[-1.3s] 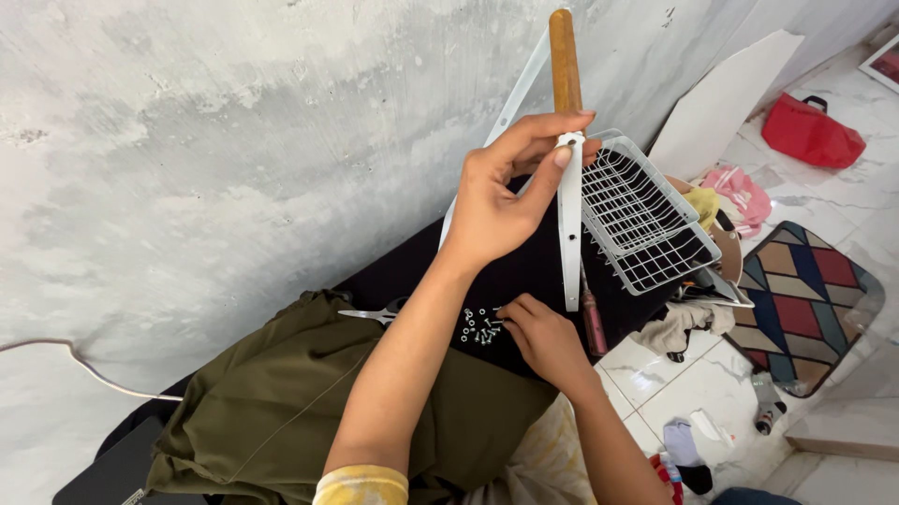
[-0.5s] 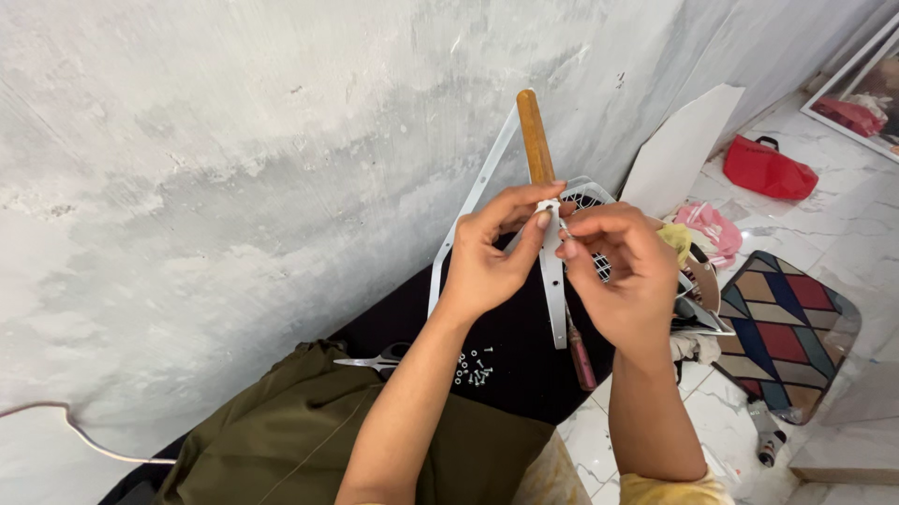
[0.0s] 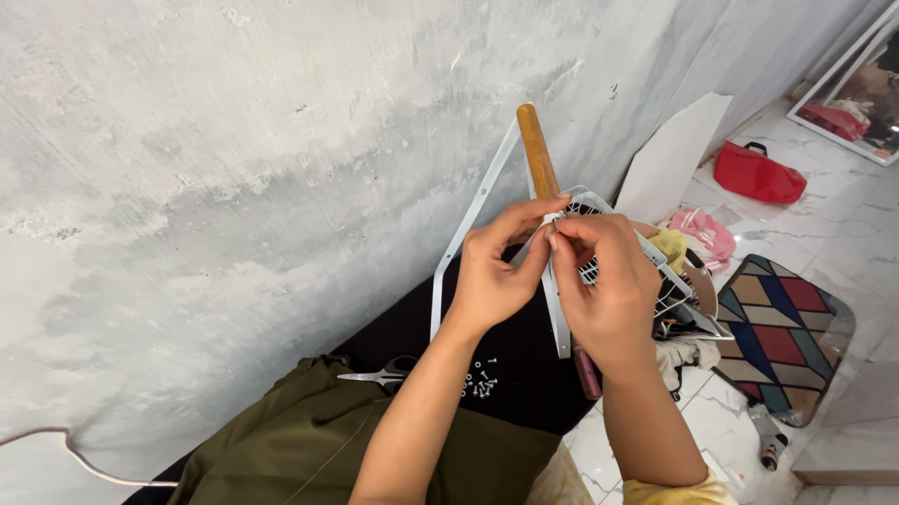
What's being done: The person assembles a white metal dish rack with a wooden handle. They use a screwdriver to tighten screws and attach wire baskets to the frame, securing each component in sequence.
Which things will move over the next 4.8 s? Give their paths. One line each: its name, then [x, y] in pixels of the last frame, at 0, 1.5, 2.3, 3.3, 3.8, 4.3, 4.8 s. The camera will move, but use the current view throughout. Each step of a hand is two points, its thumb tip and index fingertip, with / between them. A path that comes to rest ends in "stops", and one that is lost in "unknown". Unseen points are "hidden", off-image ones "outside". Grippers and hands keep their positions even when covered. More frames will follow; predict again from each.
pink-handled screwdriver: [583, 361] [583, 361] [588, 356] [657, 317] [655, 312] [640, 310] [639, 308]
small silver screw: [552, 226] [561, 222] [572, 207] stops
left hand: [550, 232]/[562, 199] [554, 232]/[568, 200] [565, 213]/[574, 181] stops
right hand: [556, 236]/[569, 228] [561, 228]/[577, 226] [585, 331]/[600, 320] [667, 343]/[697, 320] [664, 345]/[682, 317] [645, 354]/[668, 335] [649, 357]/[671, 343]

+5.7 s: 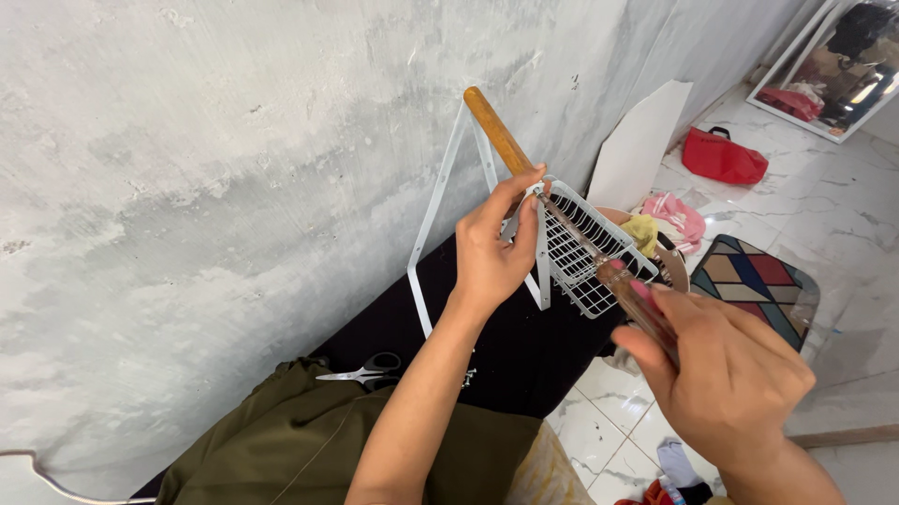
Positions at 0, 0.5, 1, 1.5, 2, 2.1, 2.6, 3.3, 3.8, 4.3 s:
white metal rack frame with wooden handle: [511, 213] [512, 214] [512, 214] [511, 214] [513, 214] [512, 215] [511, 215] [515, 198] [528, 195] [526, 201]
pink-handled screwdriver: [615, 276] [614, 278] [605, 282] [607, 279] [609, 279] [609, 278] [612, 275] [630, 247] [657, 235] [650, 245]
small silver screw: [539, 192] [539, 193] [539, 192] [537, 192] [538, 194] [538, 194] [536, 194] [550, 171] [569, 167] [566, 178]
left hand: [532, 198]/[540, 170] [533, 199]/[541, 169] [533, 199]/[539, 169] [532, 199]/[538, 169] [533, 201]/[540, 173] [531, 200]/[538, 171] [532, 201]/[539, 172] [539, 184]/[552, 151] [557, 179]/[565, 142] [557, 189]/[563, 155]
right hand: [611, 321]/[669, 289] [627, 314]/[650, 298] [619, 335]/[620, 306] [599, 337]/[648, 300] [611, 332]/[661, 288] [600, 339]/[661, 291] [622, 325]/[660, 296] [648, 289]/[676, 265] [669, 270]/[721, 241] [677, 276]/[708, 260]

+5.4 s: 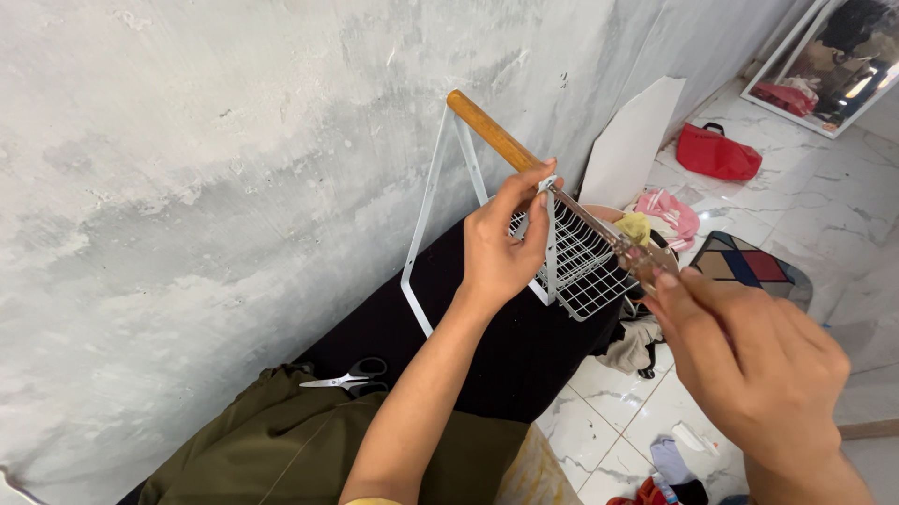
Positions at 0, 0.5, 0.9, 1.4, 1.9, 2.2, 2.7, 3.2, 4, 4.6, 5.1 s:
right hand: [656, 299]/[675, 287] [653, 297]/[679, 271] [663, 287]/[705, 285] [643, 307]/[674, 289] [641, 310]/[653, 299] [658, 287]/[687, 279] [642, 300]/[661, 283] [650, 314]/[687, 271] [682, 263]/[670, 264] [642, 314]/[647, 278] [678, 278]/[664, 275]

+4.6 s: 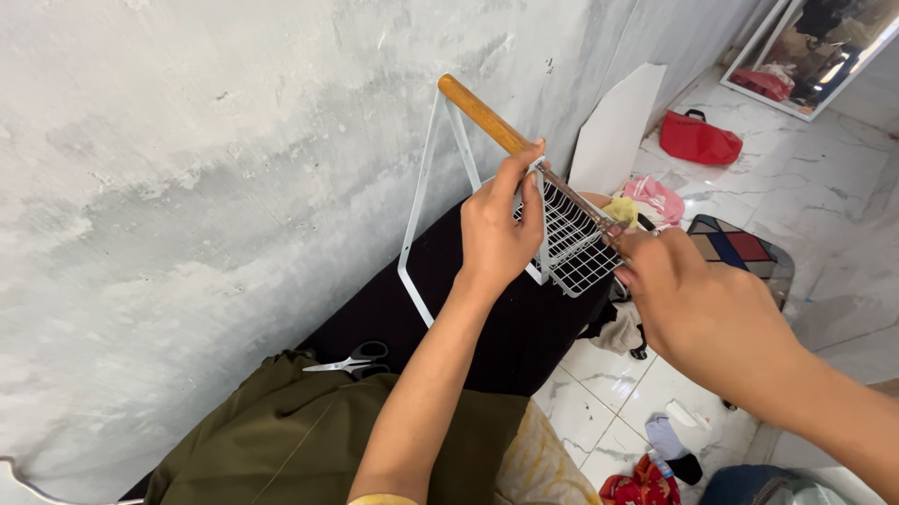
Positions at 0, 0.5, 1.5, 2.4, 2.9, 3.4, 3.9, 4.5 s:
white metal rack frame with wooden handle: [503, 191] [501, 193] [499, 186] [475, 171] [477, 182] [474, 184] stops
pink-handled screwdriver: [615, 236] [628, 235] [516, 312] [502, 304] [502, 304] [513, 313] [523, 324] [516, 322]
small silver screw: [538, 164] [537, 167] [475, 160] stops
left hand: [534, 173]/[537, 143] [534, 175]/[539, 147] [486, 254]/[488, 262] [446, 233]/[450, 250] [459, 236]/[455, 245] [464, 266]/[458, 242] [431, 286]/[406, 249] [431, 291]/[427, 283]
right hand: [632, 280]/[636, 244] [666, 244]/[653, 243] [518, 315]/[526, 288] [513, 237]/[504, 253] [502, 254]/[507, 248] [513, 328]/[515, 307] [524, 333]/[527, 318] [558, 316]/[563, 305]

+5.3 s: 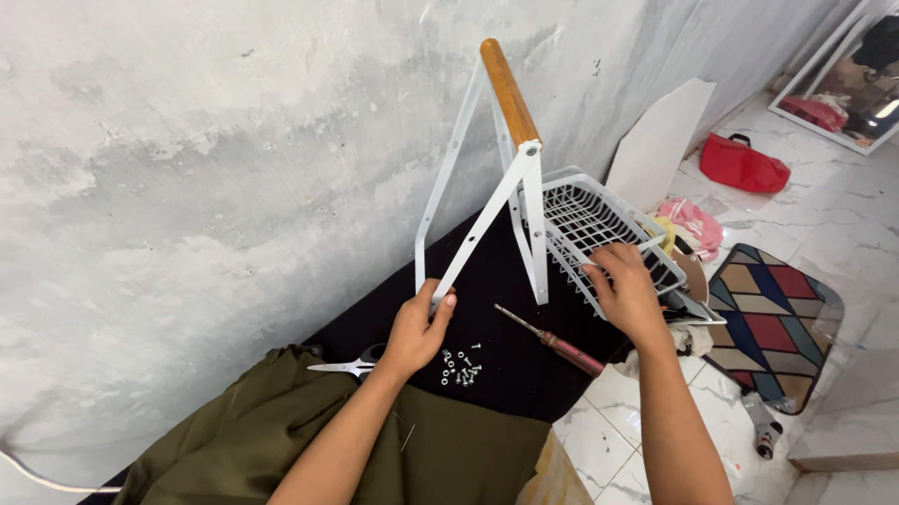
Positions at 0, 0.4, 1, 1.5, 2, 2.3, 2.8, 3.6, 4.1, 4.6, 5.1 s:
small white wire basket: [593, 224] [601, 225] [581, 225] [553, 229] [663, 218] [735, 256] [796, 326] [621, 248] [616, 255] stops
large white wire basket: [601, 247] [601, 247] [601, 247] [601, 247] [601, 247] [601, 247] [592, 240] [680, 177] [652, 249] [602, 249] [651, 236]
left hand: [452, 295]/[451, 293] [452, 296]/[448, 290] [449, 294]/[448, 287] [444, 291]/[448, 304] [443, 287]/[440, 282] [535, 345]/[535, 323] [614, 316]/[617, 311] [668, 313]/[696, 291] [661, 390]/[668, 379] [517, 321]/[515, 295] [427, 269]/[411, 251]
right hand: [585, 268]/[591, 261] [623, 274]/[626, 264] [650, 268]/[640, 257] [639, 258]/[627, 254] [745, 256]/[738, 253] [802, 318]/[800, 315] [841, 403]/[838, 398] [611, 319]/[617, 300] [725, 335]/[752, 300] [700, 231]/[682, 217] [732, 197]/[692, 201]

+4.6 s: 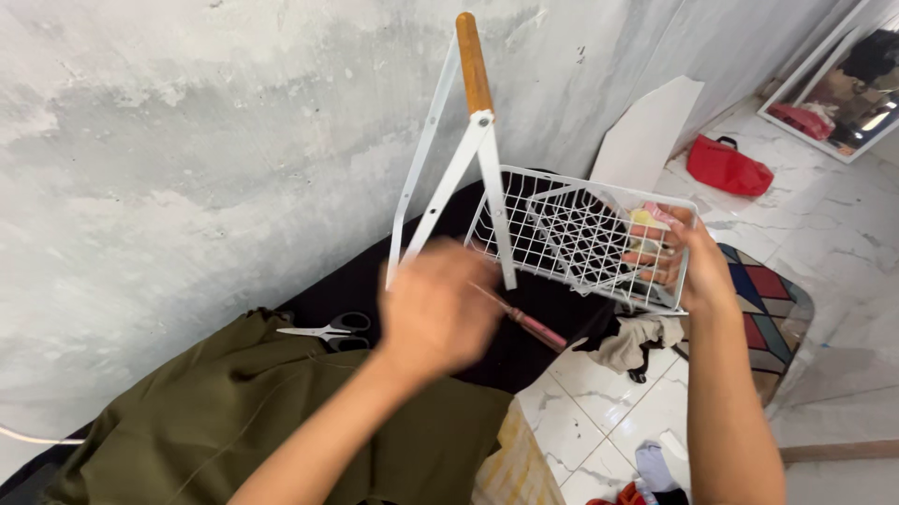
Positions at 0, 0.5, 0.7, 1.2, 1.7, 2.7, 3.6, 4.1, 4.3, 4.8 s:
white metal rack frame with wooden handle: [468, 149] [494, 173] [494, 161] [489, 160] [501, 151] [498, 159] [492, 154] [498, 145] stops
large white wire basket: [580, 237] [631, 229] [633, 225] [556, 219] [478, 233] [456, 248] [453, 247] stops
left hand: [484, 291]/[483, 264] [406, 245]/[395, 229] [409, 248]/[396, 235] [406, 251]/[393, 239] [387, 243]/[381, 230] [402, 305]/[408, 282] [403, 293]/[404, 289] stops
right hand: [673, 222]/[658, 209] [708, 192]/[671, 196] [702, 187]/[670, 197] [623, 174]/[595, 182] [549, 196]/[530, 207] [476, 334]/[476, 322] [511, 304]/[510, 297] [530, 277]/[534, 276] stops

